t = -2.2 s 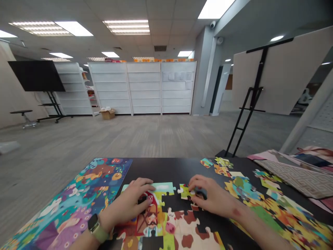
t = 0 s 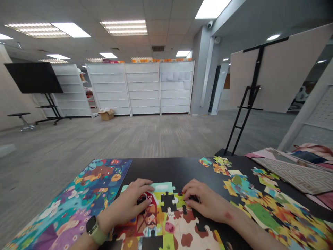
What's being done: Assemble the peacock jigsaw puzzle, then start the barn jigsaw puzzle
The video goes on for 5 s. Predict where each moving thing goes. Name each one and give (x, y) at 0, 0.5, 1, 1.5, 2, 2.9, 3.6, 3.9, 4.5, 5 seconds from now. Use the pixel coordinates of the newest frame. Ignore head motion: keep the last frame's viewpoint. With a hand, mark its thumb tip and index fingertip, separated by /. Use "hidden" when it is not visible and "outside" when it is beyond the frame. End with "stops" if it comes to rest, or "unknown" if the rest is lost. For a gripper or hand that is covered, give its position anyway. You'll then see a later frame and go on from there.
green jigsaw piece: (180, 201) (181, 201) (182, 193) (185, 195) (204, 198) (198, 193) stops
brown and white cow-spotted jigsaw piece: hidden hidden hidden hidden hidden (217, 204) (200, 205) (197, 206) (202, 206) (200, 204)
left hand: (148, 201)/(155, 192) (147, 201)/(155, 193) (147, 201)/(155, 192) (147, 200)/(155, 192) (146, 199)/(153, 192) (148, 198)/(155, 192) (147, 199)/(155, 191) (147, 200)/(156, 192) (192, 208)/(201, 193) (186, 204)/(199, 198)
right hand: (187, 201)/(185, 205) (190, 201)/(185, 194) (189, 196)/(184, 189) (193, 200)/(185, 191) (206, 205)/(199, 195) (229, 220)/(214, 195) (209, 213)/(201, 208) (208, 215)/(201, 215) (210, 212)/(205, 208) (210, 211)/(208, 216)

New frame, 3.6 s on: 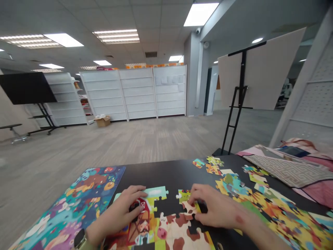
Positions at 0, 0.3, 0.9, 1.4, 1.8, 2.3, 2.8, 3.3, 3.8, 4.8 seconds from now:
green jigsaw piece: (184, 196) (184, 196) (184, 196) (184, 196) (185, 195) (187, 198) (188, 198) (187, 199) (187, 203) (188, 202)
brown and white cow-spotted jigsaw piece: (190, 207) (188, 208) (193, 207) (192, 206) (191, 209) (194, 213) (195, 212) (194, 212) (194, 218) (195, 219)
left hand: (139, 205)/(148, 197) (140, 206)/(148, 197) (183, 211)/(192, 194) (177, 207)/(191, 199) (177, 204)/(189, 203) (180, 211)/(190, 208) (179, 212)/(191, 206) (180, 215)/(190, 208) (180, 215)/(188, 218) (189, 237)/(194, 235)
right hand: (200, 214)/(192, 210) (199, 216)/(192, 217) (201, 213)/(196, 209) (201, 212)/(199, 217) (201, 220)/(195, 214) (204, 220)/(197, 215) (207, 226)/(191, 203) (207, 227)/(193, 206) (201, 225)/(192, 214) (201, 225)/(192, 209)

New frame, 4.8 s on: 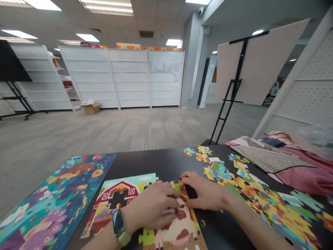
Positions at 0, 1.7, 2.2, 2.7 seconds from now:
yellow-green jigsaw piece: hidden hidden (243, 166) (156, 199)
right hand: (188, 206)/(181, 193) (264, 188)/(266, 186) (240, 162)/(243, 161) (156, 193)/(160, 186)

